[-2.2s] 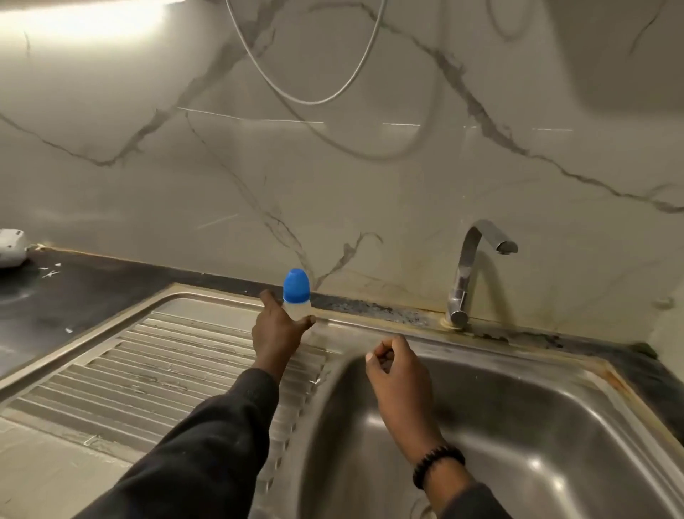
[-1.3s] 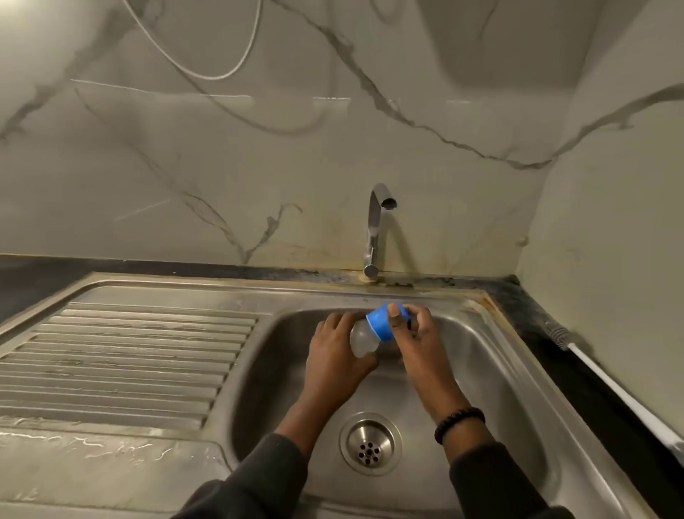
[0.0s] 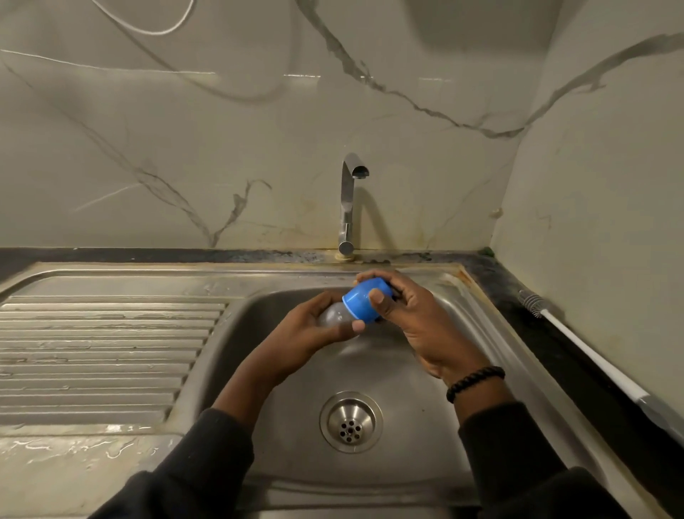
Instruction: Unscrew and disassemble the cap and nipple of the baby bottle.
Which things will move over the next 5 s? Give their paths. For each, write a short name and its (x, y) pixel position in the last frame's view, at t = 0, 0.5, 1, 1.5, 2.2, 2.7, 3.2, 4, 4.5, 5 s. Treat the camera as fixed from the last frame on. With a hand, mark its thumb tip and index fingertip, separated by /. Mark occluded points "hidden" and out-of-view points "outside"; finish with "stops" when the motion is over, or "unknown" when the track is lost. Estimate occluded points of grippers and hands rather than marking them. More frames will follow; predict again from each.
blue bottle cap: (368, 300) (372, 309) (421, 267) (405, 376) (417, 412) stops
clear baby bottle body: (335, 317) (345, 322) (312, 343) (314, 325) (323, 349) (334, 342) (338, 332) (344, 321) stops
light blue screw ring: hidden hidden (337, 313) (327, 311) (334, 318) (328, 301) (325, 292) (331, 293) (324, 294) (323, 303)
clear silicone nipple: hidden hidden (348, 301) (336, 296) (340, 302) (327, 284) (322, 275) (322, 279) (312, 283) (305, 289)
left hand: (363, 326)/(359, 305) (372, 337)/(354, 298) (346, 328)/(339, 324) (342, 329)/(329, 313) (347, 334)/(336, 314) (348, 316)/(335, 293) (333, 295)/(339, 284) (333, 299)/(328, 282) (332, 300)/(325, 290) (314, 290)/(332, 292)
right hand: (371, 290)/(363, 279) (368, 284)/(364, 300) (426, 261)/(421, 254) (407, 386)/(413, 360) (388, 367)/(406, 356) (337, 308)/(340, 308) (332, 338)/(325, 317) (329, 342)/(342, 307) (332, 342)/(342, 315) (332, 343)/(339, 320)

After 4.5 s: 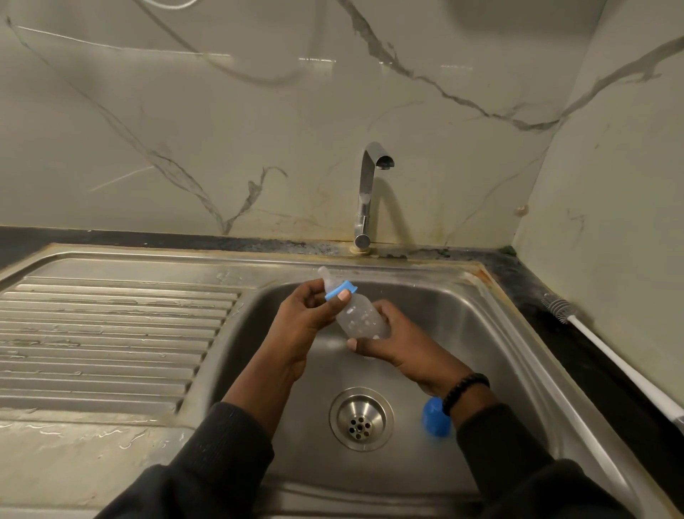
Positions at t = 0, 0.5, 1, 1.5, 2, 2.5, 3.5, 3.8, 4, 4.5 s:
clear baby bottle body: (361, 318) (362, 322) (375, 323) (388, 345) (412, 377) stops
light blue screw ring: (341, 290) (340, 299) (294, 309) (316, 321) (332, 322) (343, 327) (347, 310) (352, 312) (352, 319) (353, 312)
clear silicone nipple: (329, 278) (321, 284) (272, 303) (298, 307) (318, 304) (335, 308) (366, 308) (370, 308) (368, 309) (362, 312)
left hand: (350, 297)/(341, 285) (331, 286)/(348, 288) (283, 292)/(294, 306) (310, 297)/(311, 307) (329, 300)/(338, 302) (348, 320)/(346, 311) (343, 304)/(349, 303) (347, 309)/(357, 308) (348, 315)/(359, 315) (352, 315)/(366, 312)
right hand: (348, 341)/(358, 312) (348, 342)/(355, 317) (367, 339)/(378, 302) (390, 341)/(386, 307) (407, 377)/(407, 345) (385, 297)/(380, 299) (359, 309)/(360, 300) (362, 306)/(362, 301) (359, 315)/(362, 316) (362, 312)/(367, 317)

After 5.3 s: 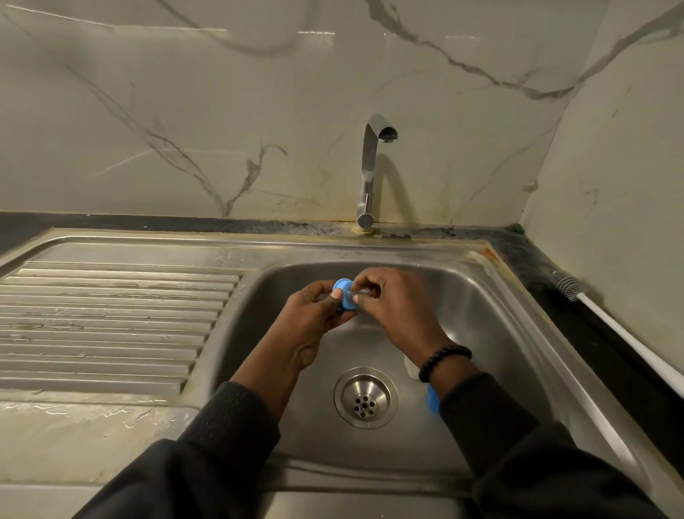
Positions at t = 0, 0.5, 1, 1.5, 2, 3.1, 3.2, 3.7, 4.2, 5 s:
light blue screw ring: (344, 293) (358, 297) (352, 292) (352, 295) (356, 296) (337, 294) (339, 293) (348, 292) (351, 288) (336, 324)
clear silicone nipple: (356, 295) (356, 289) (356, 281) (351, 294) (348, 301) hidden hidden (360, 284) (359, 283) (303, 325)
left hand: (340, 292)/(349, 289) (359, 297)/(358, 297) (346, 281)/(358, 280) (350, 290)/(359, 291) (346, 288)/(363, 291) (347, 283)/(342, 292) (346, 282)/(344, 291) (334, 291)/(350, 291) (339, 297)/(350, 296) (314, 325)/(301, 319)
right hand: (350, 292)/(352, 291) (367, 297)/(371, 295) (366, 287)/(361, 273) (347, 294)/(350, 282) (344, 294)/(350, 283) (343, 302)/(338, 274) (344, 298)/(340, 278) (354, 284)/(356, 275) (343, 297)/(348, 277) (322, 337)/(333, 314)

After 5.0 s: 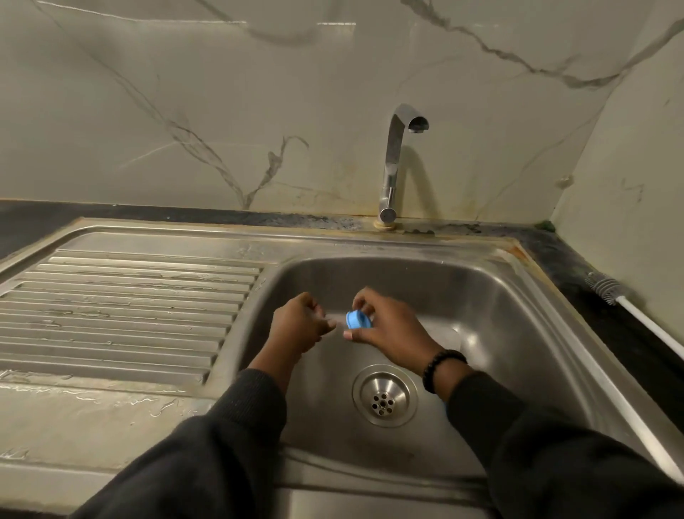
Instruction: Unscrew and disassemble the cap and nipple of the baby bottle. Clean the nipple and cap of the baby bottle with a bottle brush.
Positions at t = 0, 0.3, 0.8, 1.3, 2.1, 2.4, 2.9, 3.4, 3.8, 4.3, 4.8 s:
light blue screw ring: (358, 320) (335, 369) stops
clear silicone nipple: (324, 320) hidden hidden hidden hidden hidden hidden hidden hidden (330, 272) (339, 266)
white and grey bottle brush: (657, 332) (657, 332) (657, 332) (657, 332) outside outside (545, 362) (507, 356) (500, 353) (511, 331) (467, 338)
left hand: (334, 320)/(321, 314) (318, 340)/(309, 330) (305, 380)/(312, 367) (328, 345)/(328, 336) (480, 359)/(477, 361) (439, 343)/(437, 344) (330, 323)/(325, 319) (307, 398)/(321, 374) (308, 383)/(311, 388) (321, 278)/(330, 276) (329, 263)/(340, 259)
right hand: (343, 333)/(354, 310) (340, 372)/(329, 350) (348, 342)/(343, 315) (398, 298)/(397, 299) outside/(681, 338) (673, 335)/(672, 329) (460, 302)/(451, 302) (448, 307)/(448, 315) (440, 318)/(439, 327) (441, 299)/(427, 283) (412, 307)/(404, 301)

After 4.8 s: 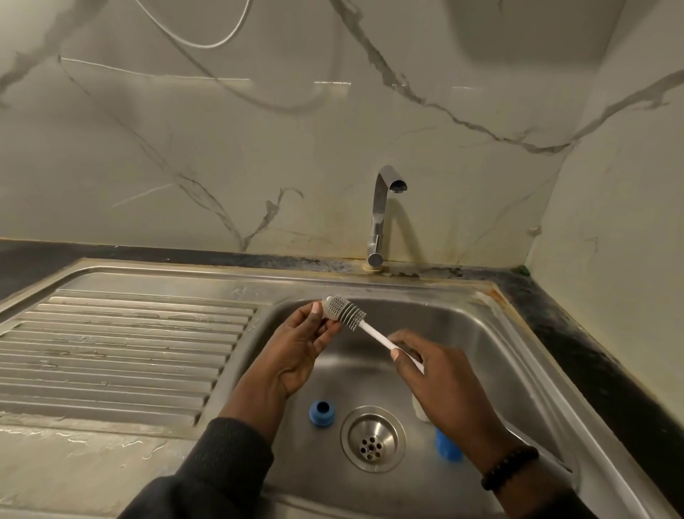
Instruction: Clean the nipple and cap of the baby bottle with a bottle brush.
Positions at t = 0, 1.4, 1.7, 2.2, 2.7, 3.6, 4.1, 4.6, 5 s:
clear silicone nipple: (328, 308) (330, 305) (333, 310) (331, 312) (326, 304) (331, 311) (350, 319) (353, 324) (354, 309)
white and grey bottle brush: (433, 378) (454, 367) (417, 376) (461, 354) (416, 391) (439, 376) (460, 364) (459, 363) (445, 367)
left hand: (319, 306)/(329, 302) (319, 290)/(339, 292) (328, 289)/(348, 294) (319, 294)/(343, 297) (311, 285)/(337, 290) (339, 323)/(342, 311) (356, 329)/(350, 322) (351, 323)/(357, 319) (352, 315)/(348, 305)
right hand: (394, 348)/(387, 342) (390, 344)/(395, 348) (377, 336)/(376, 371) (388, 346)/(391, 344) (379, 343)/(367, 378) (387, 339)/(378, 312) (409, 330)/(400, 315) (400, 330)/(391, 312) (401, 324)/(396, 309)

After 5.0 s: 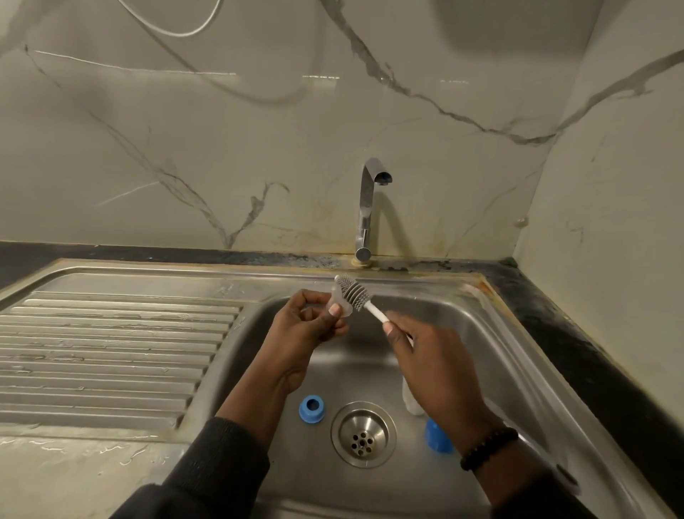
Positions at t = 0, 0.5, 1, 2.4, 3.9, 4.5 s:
clear silicone nipple: (340, 304) (331, 291) (319, 288) (327, 304) (327, 312) (324, 311)
white and grey bottle brush: (433, 361) (451, 365) (447, 367) (414, 375) (424, 387) (412, 379)
left hand: (338, 310)/(334, 300) (331, 301)/(331, 289) (320, 294)/(325, 274) (330, 295)/(341, 296) (320, 295)/(338, 300) (316, 291)/(334, 296)
right hand: (388, 318)/(382, 303) (398, 323)/(392, 318) (400, 322)/(397, 317) (370, 338)/(378, 363) (353, 362)/(385, 352) (365, 333)/(368, 364)

